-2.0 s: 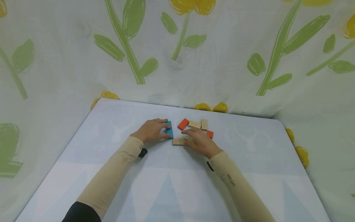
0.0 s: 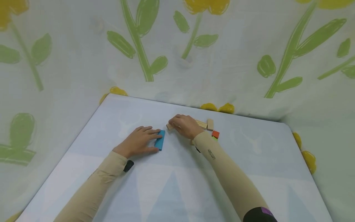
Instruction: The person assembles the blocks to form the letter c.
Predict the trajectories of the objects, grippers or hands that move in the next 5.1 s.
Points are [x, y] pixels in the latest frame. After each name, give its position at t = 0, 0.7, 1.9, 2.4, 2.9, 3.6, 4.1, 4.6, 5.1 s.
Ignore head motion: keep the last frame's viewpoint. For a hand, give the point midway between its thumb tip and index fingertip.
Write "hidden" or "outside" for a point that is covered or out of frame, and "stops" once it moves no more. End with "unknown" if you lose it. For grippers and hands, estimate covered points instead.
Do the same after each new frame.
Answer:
right hand: [169, 126] [164, 123] [165, 124] [167, 124] [167, 125] [181, 120] [200, 133] [203, 137] [197, 140]

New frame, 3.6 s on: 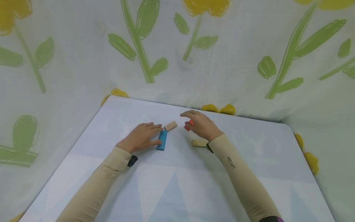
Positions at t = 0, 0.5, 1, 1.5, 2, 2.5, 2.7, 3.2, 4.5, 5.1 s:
striped wooden block: [199, 143] [199, 143] [199, 143] [199, 143] [196, 142] [196, 139] [198, 136] [192, 131] [170, 152] [167, 156]
left hand: [161, 136] [163, 133] [166, 130] stops
right hand: [182, 121] [201, 135] [204, 138] [198, 142] [195, 143] [196, 140] [196, 137] [190, 132] [168, 153] [165, 157]

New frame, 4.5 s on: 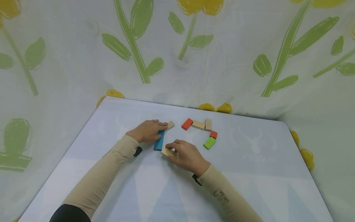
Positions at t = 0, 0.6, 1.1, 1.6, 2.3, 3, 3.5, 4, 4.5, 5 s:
right hand: [166, 153] [163, 158] [166, 162] [164, 163] [163, 162] [166, 158] [177, 146] [185, 133] [186, 125] [184, 122]

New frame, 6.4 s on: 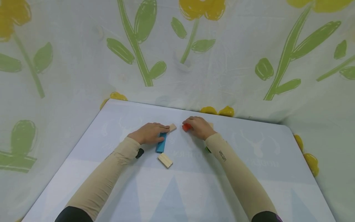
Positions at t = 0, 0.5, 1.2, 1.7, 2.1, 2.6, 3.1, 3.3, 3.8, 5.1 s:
right hand: [185, 126] [182, 126] [182, 127] [180, 126] [180, 126] [180, 126] [180, 127] [180, 126] [180, 127] [200, 123]

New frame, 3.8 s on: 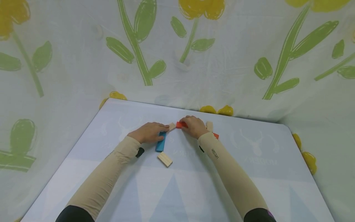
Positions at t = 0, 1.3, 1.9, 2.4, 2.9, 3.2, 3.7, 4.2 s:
right hand: [179, 126] [199, 122] [209, 132] [211, 141] [210, 146] stops

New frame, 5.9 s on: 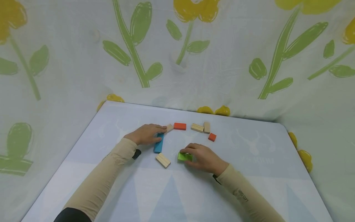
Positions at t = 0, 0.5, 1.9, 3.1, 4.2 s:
green block: [185, 157] [180, 161] [177, 164] stops
right hand: [182, 159] [177, 163] [174, 166] [181, 160] [194, 134]

